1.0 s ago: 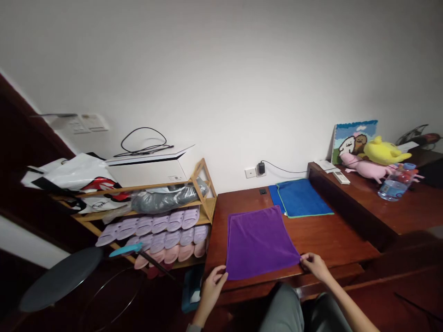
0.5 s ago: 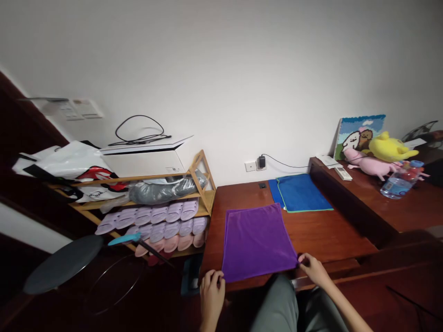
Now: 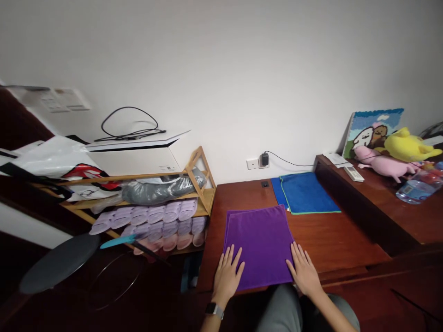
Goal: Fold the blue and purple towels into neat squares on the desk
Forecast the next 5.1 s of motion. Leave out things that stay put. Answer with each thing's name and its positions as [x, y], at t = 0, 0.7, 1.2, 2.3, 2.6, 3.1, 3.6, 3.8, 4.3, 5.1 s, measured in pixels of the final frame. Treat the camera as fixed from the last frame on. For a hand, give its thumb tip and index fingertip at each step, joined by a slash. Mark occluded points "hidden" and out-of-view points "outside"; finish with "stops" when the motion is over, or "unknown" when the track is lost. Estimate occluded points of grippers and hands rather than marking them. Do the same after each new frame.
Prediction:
left hand: [241, 263]/[241, 248] [241, 224]/[238, 214] [249, 222]/[248, 213] [246, 227]/[247, 218] [244, 248]/[244, 234] [249, 260]/[248, 245] [246, 255]/[246, 241] [247, 250]/[246, 236] [252, 243]/[252, 230] [242, 224]/[242, 215]
right hand: [286, 261]/[289, 245] [273, 219]/[276, 211] [261, 219]/[262, 210] [268, 224]/[268, 214] [278, 238]/[279, 227] [272, 257]/[272, 241] [276, 249]/[276, 235] [278, 249]/[278, 235] [274, 239]/[274, 226] [269, 220]/[269, 211]

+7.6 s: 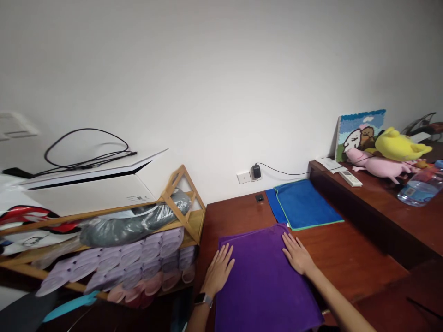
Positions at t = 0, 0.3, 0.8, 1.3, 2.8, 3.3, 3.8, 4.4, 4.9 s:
purple towel: [262, 279] [261, 280] [257, 285] [259, 286] [263, 291] outside [215, 267] [251, 274] [257, 278]
left hand: [234, 261]/[234, 247] [259, 287]/[260, 266] [242, 299]/[243, 278] outside/[234, 304] outside/[206, 326] [147, 305]/[153, 291] outside [261, 296]/[264, 280] [252, 271]/[251, 255]
right hand: [281, 249]/[279, 235] [271, 279]/[266, 260] [283, 283]/[280, 263] [297, 293]/[293, 271] [332, 306]/[317, 289] [292, 240]/[282, 233] [263, 198]/[257, 198] [274, 261]/[275, 246] [271, 234]/[270, 224]

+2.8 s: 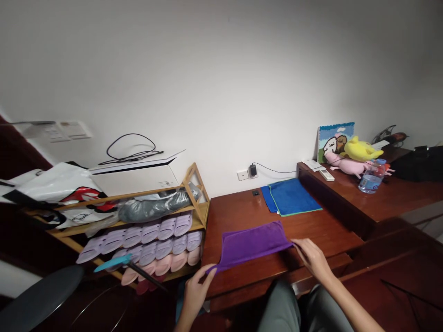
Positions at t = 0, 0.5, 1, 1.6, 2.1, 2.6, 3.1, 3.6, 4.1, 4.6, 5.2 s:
purple towel: [254, 243] [236, 263] [223, 221] [247, 246] [251, 249] [255, 250] [252, 254] [254, 251] [252, 255] [250, 252] [252, 247]
left hand: [214, 270]/[215, 267] [185, 235]/[184, 235] [216, 248]/[219, 246] [253, 258]/[256, 249] [247, 243]/[247, 232] [251, 222]/[248, 215] [230, 225]/[227, 218] [262, 222]/[262, 214] [228, 225]/[226, 219] [227, 225]/[225, 219] [257, 220]/[256, 214]
right hand: [298, 249]/[290, 241] [271, 204]/[266, 203] [255, 185]/[251, 186] [265, 238]/[266, 229] [263, 219]/[263, 212] stops

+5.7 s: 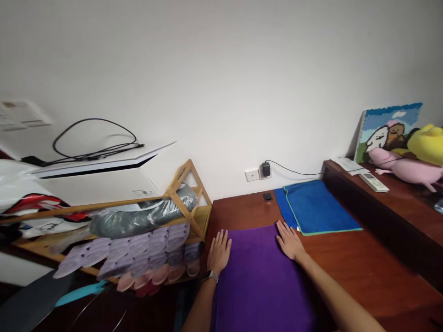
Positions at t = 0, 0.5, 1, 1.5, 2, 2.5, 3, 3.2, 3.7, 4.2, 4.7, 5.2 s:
purple towel: [260, 279] [258, 279] [263, 280] [263, 285] [260, 283] [255, 287] [257, 280] [258, 284] [257, 279] [259, 285] [262, 311] outside
left hand: [230, 241]/[227, 231] [228, 239]/[226, 230] [275, 240]/[271, 229] [246, 247]/[243, 234] [245, 263]/[239, 248] [292, 290]/[289, 266] [223, 303]/[217, 282] [237, 311]/[234, 285] [277, 311]/[268, 283] outside/[227, 322] outside outside
right hand: [278, 236]/[277, 223] [277, 234]/[276, 222] [278, 237]/[278, 225] [280, 245]/[281, 231] [284, 256]/[284, 241] [290, 285]/[288, 264] [291, 282]/[291, 262] [297, 293]/[295, 269] [301, 303]/[296, 278] [309, 326]/[299, 300] unknown

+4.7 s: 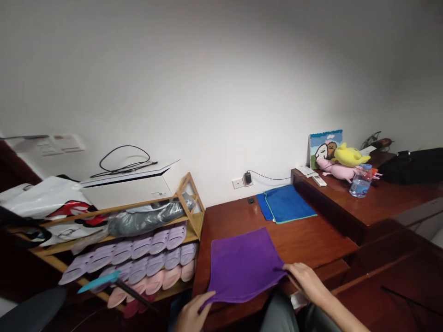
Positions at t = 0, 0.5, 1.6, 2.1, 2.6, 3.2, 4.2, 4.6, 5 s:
purple towel: [244, 266] [286, 275] [284, 202] [285, 209] [291, 234] [293, 234] [294, 233] [287, 234] [290, 246]
stack of blue towels: [286, 204] [286, 204] [286, 204] [264, 213] [262, 229] [260, 235] [263, 244] [261, 228] [260, 241]
left hand: [209, 300]/[217, 293] [236, 236]/[235, 237] [276, 219]/[277, 216] [276, 230]/[278, 231] [271, 240]/[272, 242] [269, 212]/[268, 212] [270, 215]/[271, 211] [274, 258]/[276, 242] [276, 283]/[278, 262]

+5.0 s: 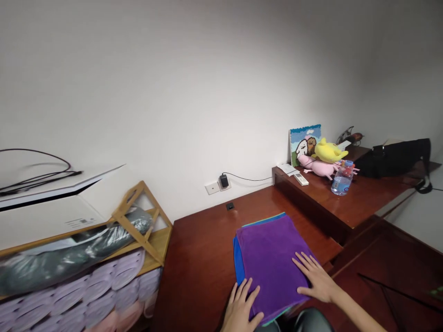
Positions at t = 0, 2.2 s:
left hand: [260, 316]/[261, 286] outside/[205, 327]

